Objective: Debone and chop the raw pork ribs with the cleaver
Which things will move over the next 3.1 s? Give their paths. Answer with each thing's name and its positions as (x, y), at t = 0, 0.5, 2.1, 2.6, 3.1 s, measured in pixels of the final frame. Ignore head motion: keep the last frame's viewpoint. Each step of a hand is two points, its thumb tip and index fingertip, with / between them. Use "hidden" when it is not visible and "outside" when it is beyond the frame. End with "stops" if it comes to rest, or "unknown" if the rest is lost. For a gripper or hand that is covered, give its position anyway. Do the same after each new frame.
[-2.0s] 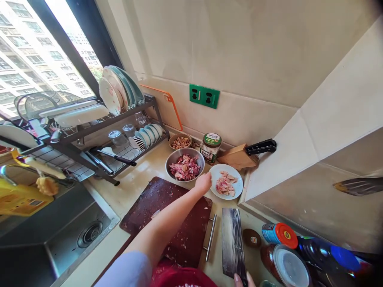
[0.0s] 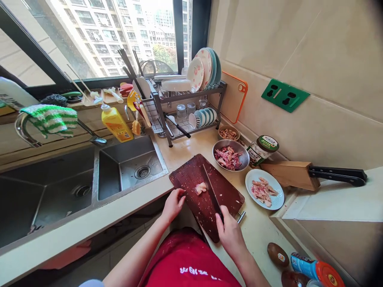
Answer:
cleaver with black handle: (211, 191) (197, 179) (226, 198) (209, 180) hidden
steel bowl of chopped meat: (231, 156) (231, 156) (231, 156) (231, 156) (152, 178)
left hand: (185, 197)/(185, 193) (197, 194)/(198, 188) (178, 176)/(179, 176) (121, 217)/(126, 214) (58, 206)/(76, 196)
right hand: (219, 216)/(217, 210) (205, 199)/(205, 199) (226, 221)/(229, 216) unknown

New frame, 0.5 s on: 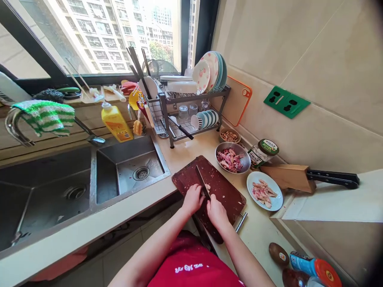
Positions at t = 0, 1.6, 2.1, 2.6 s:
cleaver with black handle: (203, 182) (231, 200) (215, 183) hidden
steel bowl of chopped meat: (233, 159) (233, 159) (233, 159) (151, 180)
left hand: (201, 196)/(202, 190) (182, 179)/(182, 179) (125, 222)/(129, 219) (56, 212)/(74, 200)
right hand: (209, 202)/(209, 201) (231, 223)/(233, 218) unknown

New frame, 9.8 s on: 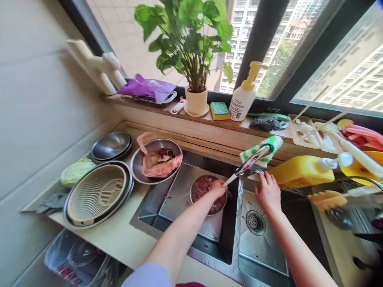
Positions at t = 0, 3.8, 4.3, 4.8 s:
steel mixing bowl: (156, 161) outside outside outside
raw half duck with foot: (160, 165) outside outside outside
left hand: (227, 187)/(227, 187) outside outside outside

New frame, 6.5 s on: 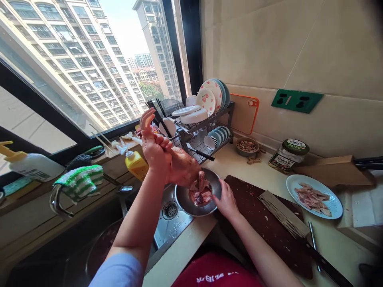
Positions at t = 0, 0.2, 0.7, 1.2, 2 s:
raw half duck with foot: (181, 167) (178, 166) (175, 170) (171, 167) (175, 170)
left hand: (144, 130)/(156, 139) (141, 129)/(154, 140) (126, 130)/(139, 132) (117, 130)/(133, 130) (127, 135)/(142, 144)
right hand: (215, 195)/(219, 182) (214, 191)/(213, 185) (199, 193)/(201, 191) (195, 195)/(199, 193) (204, 191)/(207, 189)

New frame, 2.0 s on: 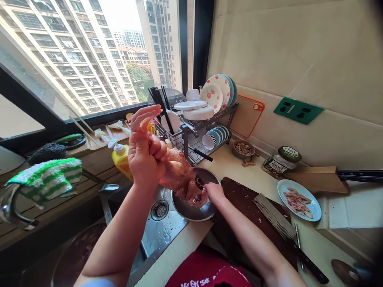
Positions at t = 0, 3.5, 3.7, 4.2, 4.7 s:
steel mixing bowl: (197, 195) (197, 195) (197, 195) (191, 198) (138, 238)
raw half duck with foot: (177, 170) (252, 207) (243, 201) (239, 198) (239, 198)
dark red giblets: hidden hidden (193, 189) (193, 189) (159, 212)
left hand: (128, 126)/(148, 139) (237, 182)/(233, 172) (230, 191)/(226, 180) (184, 207)/(181, 199) (145, 225)/(141, 216)
right hand: (201, 191)/(204, 188) (244, 191)/(244, 189) (235, 192)/(235, 188) (203, 212)/(203, 209) (145, 261)/(147, 255)

